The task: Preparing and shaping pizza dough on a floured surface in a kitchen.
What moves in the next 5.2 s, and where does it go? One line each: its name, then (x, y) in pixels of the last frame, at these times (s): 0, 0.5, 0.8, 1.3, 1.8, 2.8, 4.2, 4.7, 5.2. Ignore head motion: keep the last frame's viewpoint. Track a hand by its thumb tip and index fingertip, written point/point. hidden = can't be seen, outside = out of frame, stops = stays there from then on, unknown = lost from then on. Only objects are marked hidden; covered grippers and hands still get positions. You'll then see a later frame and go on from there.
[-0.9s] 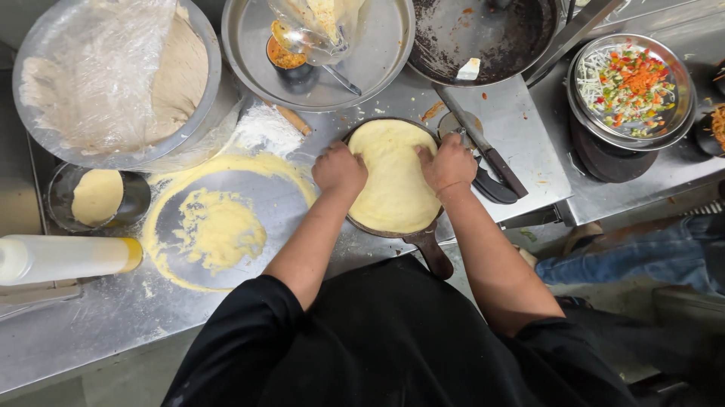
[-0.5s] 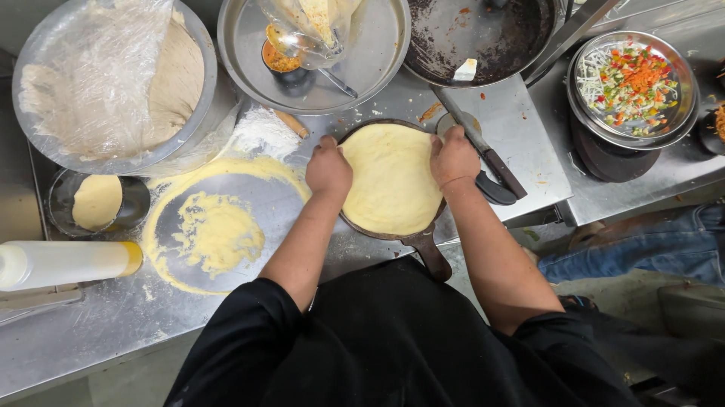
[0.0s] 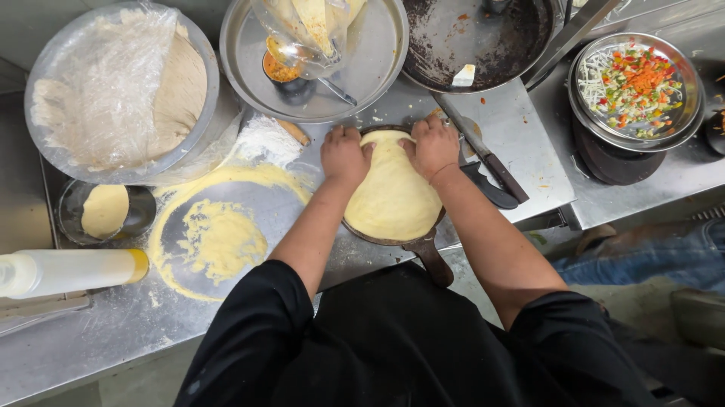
left hand: (373, 144)/(355, 136) (367, 138)/(355, 133) (377, 141)/(369, 132) (362, 153)/(353, 145) (357, 167)/(342, 161) (352, 177)/(336, 167) (378, 214)/(375, 203) (353, 213)/(348, 204) (353, 217)/(349, 209)
right hand: (401, 141)/(413, 134) (405, 128)/(420, 128) (385, 141)/(396, 131) (424, 139)/(424, 129) (432, 175)/(449, 170) (457, 178)/(468, 169) (428, 170)/(438, 156) (413, 139)/(421, 135) (386, 149)/(399, 139)

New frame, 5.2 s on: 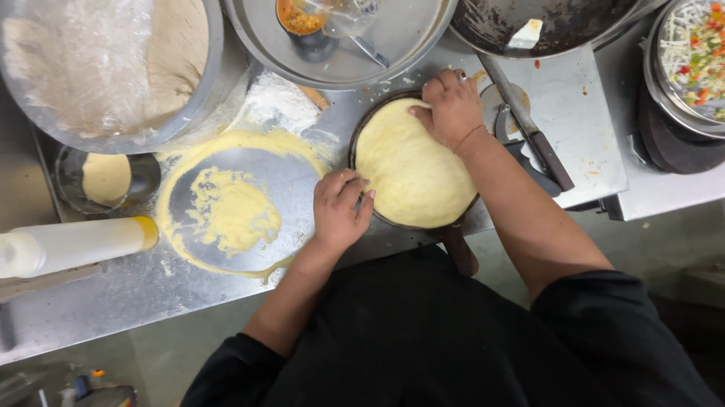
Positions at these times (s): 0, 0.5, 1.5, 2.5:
left hand: (371, 193)/(367, 184) (366, 199)/(360, 190) (368, 126)/(354, 129) (423, 236)/(417, 222)
right hand: (412, 110)/(428, 98) (388, 116)/(391, 90) (522, 227)/(529, 224) (513, 189)/(516, 175)

